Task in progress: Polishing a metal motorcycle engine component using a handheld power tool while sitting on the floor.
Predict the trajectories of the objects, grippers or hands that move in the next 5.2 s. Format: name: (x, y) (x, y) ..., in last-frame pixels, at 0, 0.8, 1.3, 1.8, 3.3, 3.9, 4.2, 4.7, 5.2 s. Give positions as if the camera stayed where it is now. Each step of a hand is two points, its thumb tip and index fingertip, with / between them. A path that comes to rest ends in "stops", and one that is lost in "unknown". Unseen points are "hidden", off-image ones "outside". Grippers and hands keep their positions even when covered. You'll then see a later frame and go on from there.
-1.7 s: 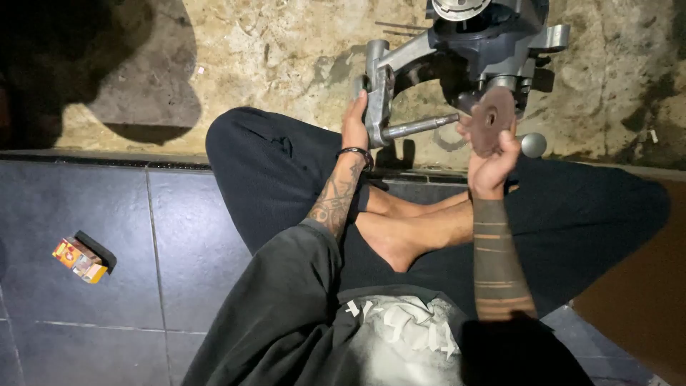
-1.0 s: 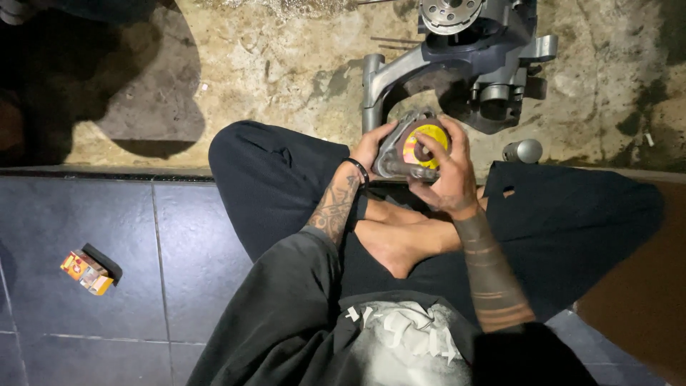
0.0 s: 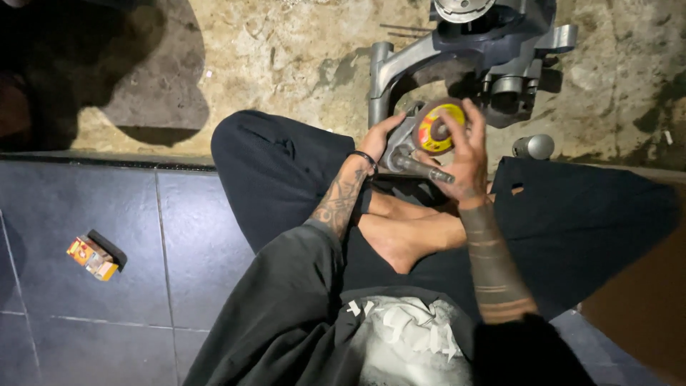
grey metal link arm with axle shaft: (403, 149) (405, 146) (402, 145) (404, 149) (393, 141) (397, 161) (384, 151) (401, 160) (402, 145)
sanding disc with yellow label: (441, 128) (439, 129) (435, 135) (433, 145) (516, 324) hidden hidden hidden hidden
left hand: (414, 111)/(411, 112) (402, 113)/(404, 113) (399, 113)/(403, 121) (411, 111)/(415, 121) (382, 113)/(398, 127) (383, 135)/(398, 150) (369, 129)/(384, 144) (387, 134)/(405, 146) (393, 114)/(400, 117)
right hand: (418, 152)/(441, 114) (417, 153)/(447, 113) (413, 157)/(444, 115) (411, 160)/(450, 109) (530, 301)/(526, 293) (525, 309)/(557, 295) (535, 317)/(567, 307) (548, 338)/(581, 335) (556, 309)/(590, 304)

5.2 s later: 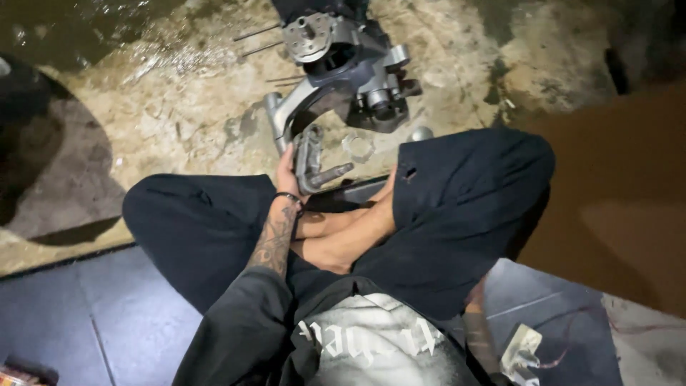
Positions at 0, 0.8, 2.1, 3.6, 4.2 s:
sanding disc with yellow label: hidden (348, 159) (329, 154) stops
right hand: (485, 263)/(508, 249) (326, 177)/(349, 134) (339, 143)/(345, 138) stops

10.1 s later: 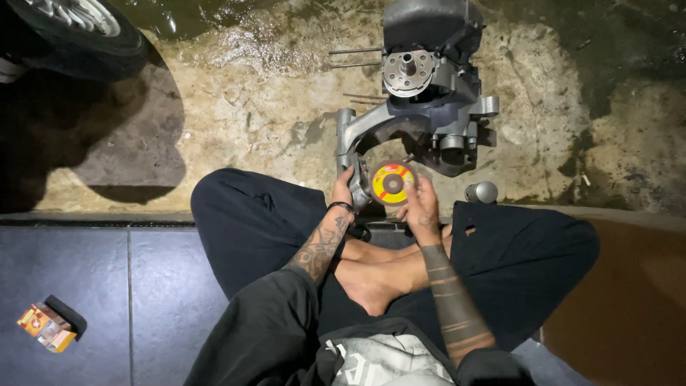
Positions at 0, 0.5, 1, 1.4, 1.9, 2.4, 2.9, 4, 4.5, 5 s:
grey metal link arm with axle shaft: (360, 188) (360, 186) (361, 184) (362, 185) (360, 182) (363, 200) (376, 207) (393, 272) (421, 290) (421, 299)
sanding disc with yellow label: (393, 183) (401, 182) (410, 176) (401, 183) (412, 179) (397, 197) (425, 205) (504, 298) (509, 313) (458, 301)
left hand: (354, 161)/(355, 173) (356, 160)/(356, 169) (354, 166)/(351, 173) (354, 164)/(351, 170) (355, 167)/(352, 173) (359, 186)/(353, 183) (374, 196)/(356, 193) (380, 268)/(372, 250) (404, 266)/(427, 267) (431, 265)/(447, 267)
right hand: (409, 181)/(409, 178) (418, 178)/(419, 177) (429, 176)/(429, 175) (417, 178)/(420, 175) (428, 177)/(430, 174) (414, 193)/(416, 188) (445, 208)/(443, 201) (535, 315)/(534, 304) (530, 321)/(531, 306) (475, 289)/(479, 279)

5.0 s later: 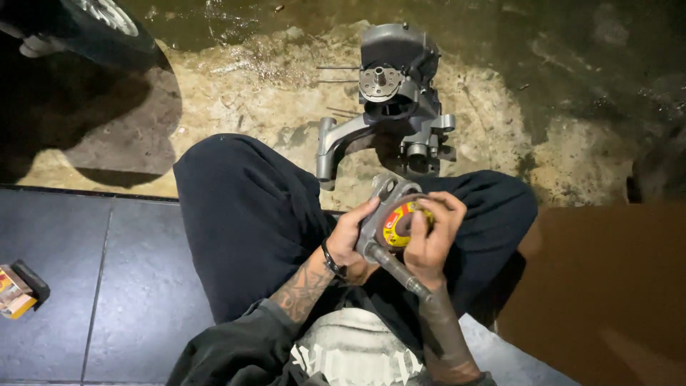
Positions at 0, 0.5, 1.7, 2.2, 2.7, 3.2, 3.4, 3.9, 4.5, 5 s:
grey metal link arm with axle shaft: (377, 227) (338, 194) (345, 195) stops
sanding disc with yellow label: (406, 223) (365, 184) (373, 180) (369, 180) (374, 176) (379, 171) (375, 173) (368, 179) (368, 177) (373, 172)
left hand: (385, 193)/(399, 202) (346, 160)/(358, 173) (350, 168)/(353, 176) (345, 168)/(350, 178) (346, 166)/(351, 176) stops
right hand: (419, 212)/(422, 203) (343, 212)/(366, 162) (358, 200)/(368, 162) (353, 197)/(364, 164) (359, 193)/(369, 161) (364, 188)/(378, 155) (358, 191)/(372, 159) (351, 195)/(363, 163) (350, 195)/(364, 162) (355, 189)/(372, 157)

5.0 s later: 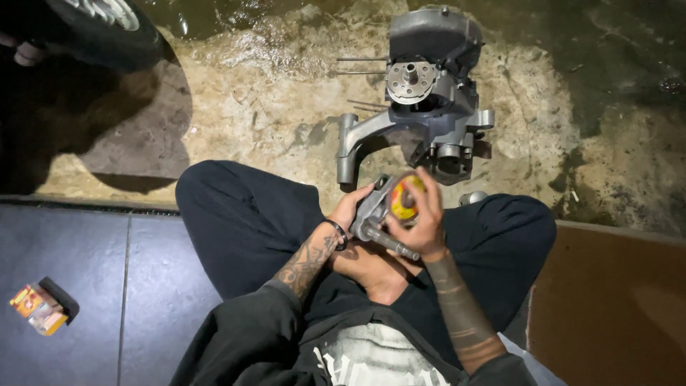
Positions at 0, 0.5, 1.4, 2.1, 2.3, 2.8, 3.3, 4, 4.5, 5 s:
grey metal link arm with axle shaft: (374, 218) (369, 218) (360, 219) (362, 221) (359, 220) (370, 219) (369, 217) (368, 218) (371, 216) (372, 214)
sanding disc with yellow label: (406, 198) (409, 196) (410, 208) (404, 215) (409, 210) (411, 202) (410, 202) (400, 205) (406, 202) (410, 197)
right hand: (386, 217)/(405, 181) (387, 213)/(409, 181) (388, 222)/(409, 194) (384, 233)/(402, 200) (386, 229)/(406, 195) (389, 216)/(412, 185) (388, 218)/(409, 187) (380, 224)/(397, 191) (386, 218)/(405, 184) (390, 212)/(411, 181)

